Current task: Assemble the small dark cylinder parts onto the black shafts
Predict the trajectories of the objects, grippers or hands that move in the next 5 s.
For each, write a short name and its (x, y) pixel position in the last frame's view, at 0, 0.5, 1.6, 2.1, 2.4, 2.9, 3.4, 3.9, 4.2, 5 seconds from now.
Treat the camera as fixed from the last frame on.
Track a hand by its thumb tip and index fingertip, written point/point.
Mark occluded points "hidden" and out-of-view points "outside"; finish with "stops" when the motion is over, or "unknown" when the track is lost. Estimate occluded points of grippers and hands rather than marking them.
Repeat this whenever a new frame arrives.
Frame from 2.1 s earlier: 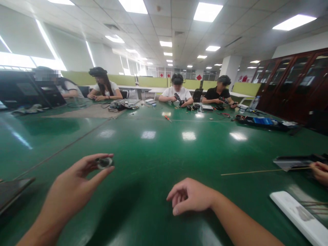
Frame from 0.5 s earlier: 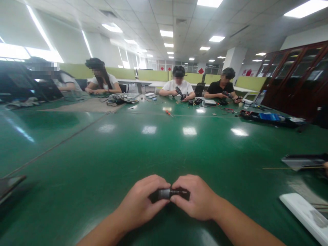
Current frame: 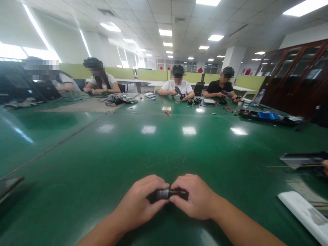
black shaft with gray cylindrical collar: (163, 195) (163, 195) (161, 193) (161, 193) (161, 192) (161, 191) (160, 191) (159, 190) stops
small dark cylinder part: (180, 194) (181, 194) (180, 192) (181, 193) (182, 192) (182, 191) (182, 191) (182, 189) stops
left hand: (165, 198)/(169, 192) (165, 198)/(169, 191) (164, 197)/(167, 190) (163, 197)/(167, 190) (163, 196)/(166, 189) (162, 195)/(165, 187) (162, 195)/(165, 188) (160, 194)/(163, 187) stops
right hand: (172, 201)/(172, 196) (172, 200)/(172, 196) (173, 198)/(173, 195) (173, 197)/(173, 194) (174, 196)/(174, 194) (173, 196)/(174, 194) (174, 196)/(175, 193) stops

